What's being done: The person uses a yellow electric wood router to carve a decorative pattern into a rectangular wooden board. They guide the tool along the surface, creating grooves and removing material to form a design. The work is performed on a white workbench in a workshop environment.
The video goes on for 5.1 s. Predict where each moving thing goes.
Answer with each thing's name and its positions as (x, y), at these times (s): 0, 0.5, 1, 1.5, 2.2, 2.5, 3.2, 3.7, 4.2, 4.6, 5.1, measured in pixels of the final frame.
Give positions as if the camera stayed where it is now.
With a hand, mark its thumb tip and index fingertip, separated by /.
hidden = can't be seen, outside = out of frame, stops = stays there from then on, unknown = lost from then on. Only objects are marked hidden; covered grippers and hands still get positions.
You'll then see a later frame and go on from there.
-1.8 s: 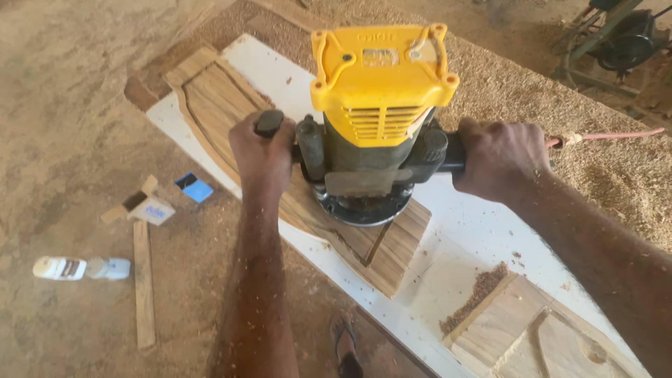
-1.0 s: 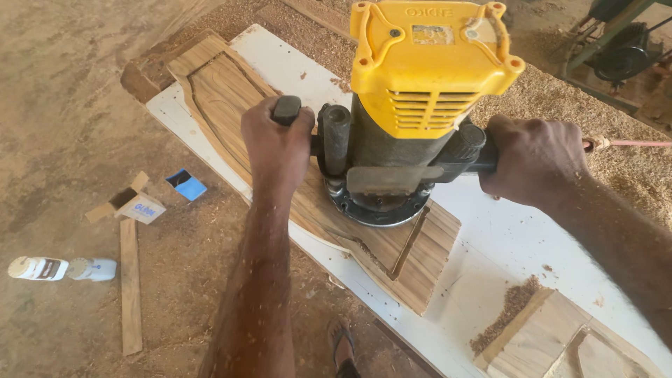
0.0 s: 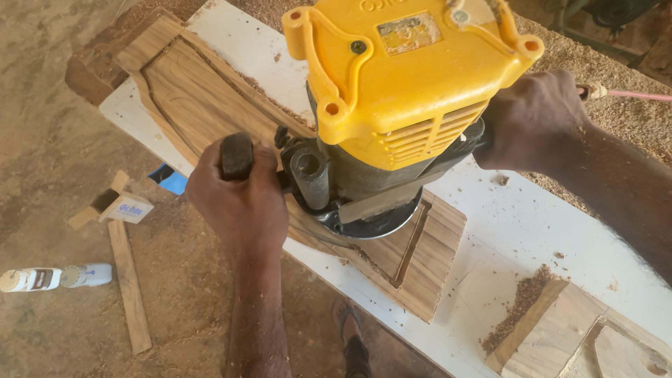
yellow and black electric wood router: (385, 131) (394, 122) (403, 118) (412, 112) (395, 107) (394, 95) (348, 78) (333, 100) (334, 110) (343, 119) (355, 125)
left hand: (264, 153)/(260, 155) (272, 131)/(266, 136) (285, 115)/(280, 118) (296, 103)/(286, 97) (274, 105)/(270, 103) (269, 98)/(267, 100) (230, 100)/(230, 111) (217, 127)/(214, 148) (214, 146)/(213, 161) (214, 143)/(217, 154) (221, 148)/(218, 161)
right hand: (492, 137)/(505, 145) (490, 122)/(494, 123) (502, 144)/(514, 144) (508, 152)/(526, 154) (498, 137)/(511, 143) (490, 125)/(504, 127) (440, 93)/(456, 93) (436, 92)/(441, 94) (448, 99)/(457, 100) (453, 116)/(467, 118) (466, 125)/(482, 135)

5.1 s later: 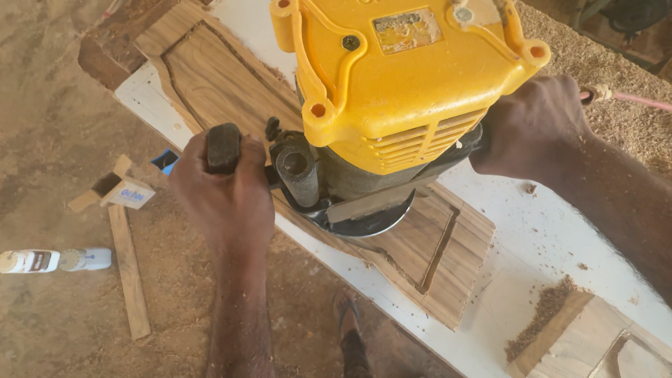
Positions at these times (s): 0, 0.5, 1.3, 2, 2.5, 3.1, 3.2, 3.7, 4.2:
yellow and black electric wood router: (386, 128) (392, 128) (355, 115) (351, 100) (371, 103) (391, 102) (397, 105) (412, 112) (425, 118)
left hand: (253, 147)/(249, 160) (253, 145)/(249, 157) (245, 154)/(244, 180) (242, 132)/(241, 142) (252, 117)/(248, 129) (273, 97)/(270, 104) (279, 91)/(279, 93) (301, 84)/(299, 77) (315, 79)/(315, 82)
right hand: (494, 132)/(511, 143) (494, 126)/(495, 100) (460, 105)/(464, 102) (451, 101)/(458, 97) (469, 106)/(478, 113) (494, 134)/(505, 137) (497, 138)/(511, 144) (508, 165)/(524, 169) (510, 174)/(533, 186)

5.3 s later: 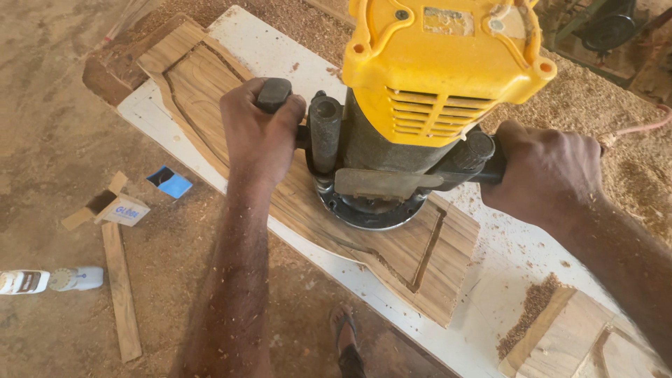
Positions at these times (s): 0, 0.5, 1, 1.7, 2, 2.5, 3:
yellow and black electric wood router: (413, 116) (400, 106) (382, 104) (364, 109) (354, 106) (359, 103) (373, 102)
left hand: (297, 99)/(292, 94) (279, 106)/(275, 101) (263, 113)/(259, 125) (250, 127)/(246, 133) (243, 128)/(237, 139) (250, 115)/(245, 122) (262, 101)/(259, 96)
right hand: (497, 158)/(510, 164) (492, 136)/(501, 145) (473, 118)/(480, 124) (447, 113)/(454, 108) (441, 111)/(445, 107) (456, 113)/(465, 118) (467, 136)/(479, 135)

